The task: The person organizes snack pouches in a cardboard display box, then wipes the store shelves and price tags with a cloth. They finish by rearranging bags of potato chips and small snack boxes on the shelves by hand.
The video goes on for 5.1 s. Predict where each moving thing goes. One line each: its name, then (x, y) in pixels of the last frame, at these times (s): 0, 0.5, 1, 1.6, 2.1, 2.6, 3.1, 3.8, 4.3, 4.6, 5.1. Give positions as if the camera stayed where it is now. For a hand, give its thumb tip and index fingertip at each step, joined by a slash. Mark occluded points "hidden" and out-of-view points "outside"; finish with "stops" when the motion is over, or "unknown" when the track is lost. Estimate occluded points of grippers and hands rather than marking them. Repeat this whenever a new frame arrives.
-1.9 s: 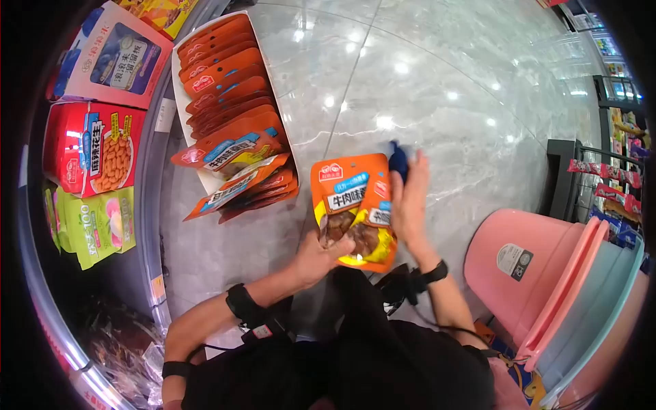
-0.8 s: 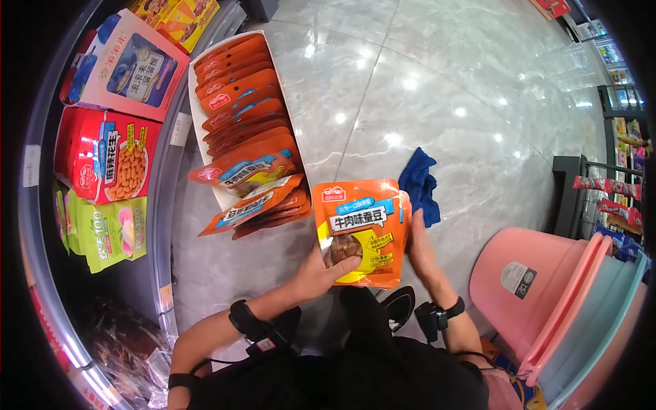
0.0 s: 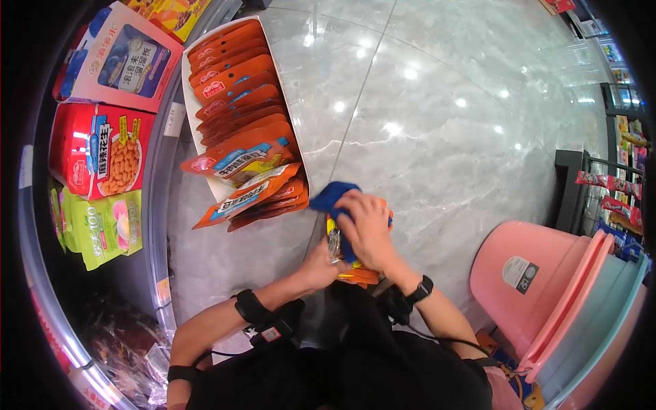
blue cleaning cloth: (339, 205) (399, 165) stops
stack of orange snack pouches: (357, 246) (367, 223) (356, 214) (406, 145) outside (240, 14) (228, 76) (238, 91) (224, 57) stops
left hand: (353, 264)/(350, 240) (347, 259)/(343, 220) (335, 247)/(328, 214) unknown
right hand: (339, 227)/(335, 212) (367, 251)/(388, 201) (349, 237)/(373, 199) (405, 178)/(407, 142) (227, 38)/outside (219, 61)/(254, 3) (247, 84)/(254, 38) (287, 141)/(289, 99) (270, 200)/(296, 133) (249, 148)/(292, 106) (276, 158)/(299, 118)

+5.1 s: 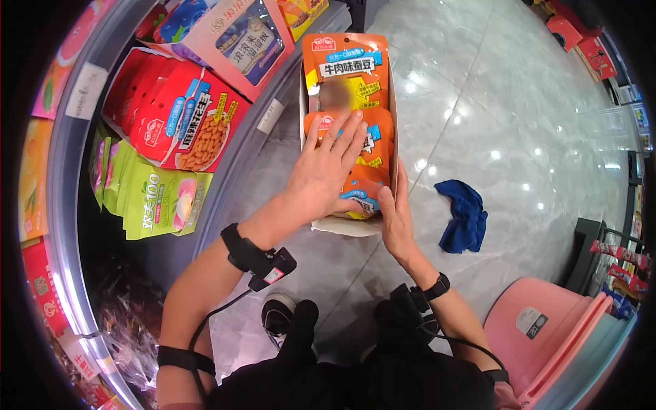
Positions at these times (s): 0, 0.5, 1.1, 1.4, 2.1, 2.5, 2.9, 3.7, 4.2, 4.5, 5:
blue cleaning cloth: (464, 215) (464, 215) (464, 215) (464, 215) (464, 215) (464, 215) (464, 215) (464, 215) (464, 215) (452, 204) (425, 199)
stack of orange snack pouches: (346, 74) (346, 74) (332, 150) (345, 166) (198, 287) (133, 333) (122, 318) (100, 275) stops
cardboard display box of orange snack pouches: (348, 138) (350, 132) (323, 217) (347, 217) (224, 318) (165, 350) (155, 335) (134, 279) (135, 272) (134, 271) (134, 263)
left hand: (359, 205)/(361, 127) (341, 260)/(335, 177) (309, 268)/(306, 248) (327, 235)/(310, 211) (236, 350)/(253, 332) (193, 390)/(203, 375) (167, 361)/(175, 345) (120, 324)/(117, 308) (165, 290)/(143, 292) (158, 291)/(144, 295) (153, 289)/(145, 287)
right hand: (379, 188)/(399, 156) (376, 224)/(398, 190) (421, 249)/(404, 220) (434, 235)/(426, 219) (355, 298)/(314, 282) (277, 331)/(236, 311) (239, 322)/(215, 289) (201, 315)/(180, 279) (426, 203)/(429, 177) (447, 216)/(451, 192) (426, 215)/(425, 180)

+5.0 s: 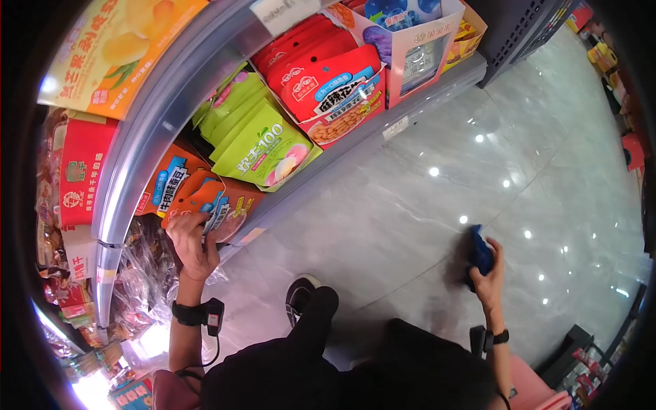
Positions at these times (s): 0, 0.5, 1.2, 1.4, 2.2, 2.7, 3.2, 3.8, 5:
blue cleaning cloth: (481, 256) (338, 198) (314, 191) (329, 186) (430, 91) hidden hidden hidden hidden
cardboard display box of orange snack pouches: (203, 197) (198, 204) (194, 213) stops
left hand: (208, 230)/(204, 225) (206, 237)/(198, 223) (266, 226)/(270, 215) (297, 204)/(299, 186) (286, 213)/(304, 191) (190, 113)/(190, 32) (186, 135)/(199, 34) unknown
right hand: (476, 269)/(487, 241) (406, 216)/(412, 193) (296, 199)/(310, 183) (323, 184)/(339, 173) (394, 125)/(416, 113) outside unknown

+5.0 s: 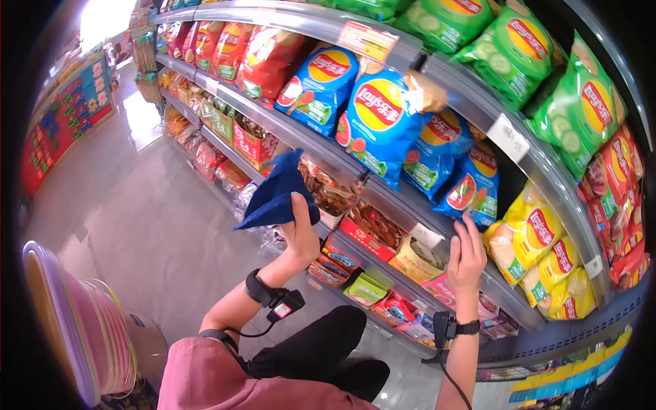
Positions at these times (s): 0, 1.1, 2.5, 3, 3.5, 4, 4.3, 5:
blue cleaning cloth: (275, 197) (306, 170) (266, 138) (264, 150) (313, 185) (328, 192) (332, 192) (334, 176)
left hand: (297, 197)/(297, 179) (333, 181)/(311, 149) (274, 136)/(276, 116) (277, 137)/(278, 119) (326, 176)/(330, 161) (334, 191)/(342, 175) (331, 191)/(352, 179) (337, 176)/(334, 161)

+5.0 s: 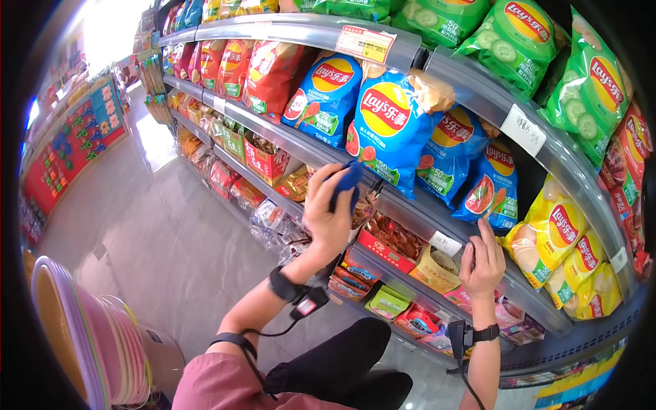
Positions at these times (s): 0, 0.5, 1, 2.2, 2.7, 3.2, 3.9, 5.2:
blue cleaning cloth: (344, 188) (328, 224) (344, 183) (476, 349) (477, 291) (560, 324) (546, 305) (593, 206)
left hand: (348, 187)/(343, 172) (314, 202)/(322, 186) (351, 190)/(349, 175) (439, 262)/(453, 240) (438, 253)/(458, 238) (445, 246)/(466, 232) (454, 238)/(468, 228) (451, 244)/(467, 233)
right hand: (472, 243)/(475, 238) (474, 244)/(477, 239) (472, 244)/(475, 238) (482, 347)/(498, 337) (470, 300)/(478, 280) (550, 331)/(562, 327) (537, 317)/(547, 312) (588, 219)/(598, 204)

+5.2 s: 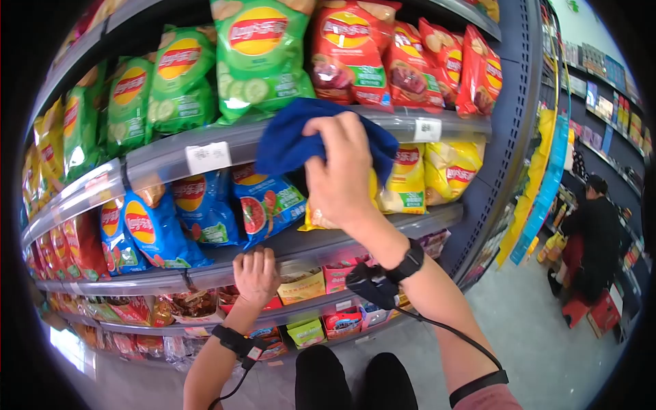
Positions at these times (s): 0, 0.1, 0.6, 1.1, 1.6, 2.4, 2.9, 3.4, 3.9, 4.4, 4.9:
blue cleaning cloth: (313, 138) (315, 142) (334, 146) (459, 123) (254, 284) (181, 157) (175, 138) (152, 156) (133, 174) (163, 143) (173, 139)
left hand: (269, 266)/(268, 249) (269, 267)/(269, 250) (269, 268)/(266, 249) (275, 268)/(268, 249) (280, 281)/(289, 268) (193, 178)/(190, 155) (185, 149)/(176, 123) (173, 137)/(170, 118) (184, 139)/(187, 122) (199, 145)/(180, 136) (198, 142)/(187, 132)
right hand: (321, 152)/(315, 132) (315, 157)/(313, 136) (334, 164)/(333, 140) (468, 135)/(472, 124) (298, 303)/(287, 273) (324, 245)/(322, 237) (325, 247)/(323, 236) (327, 254)/(329, 234) (331, 250)/(334, 239) (333, 241)/(338, 238) (326, 236)/(330, 233)

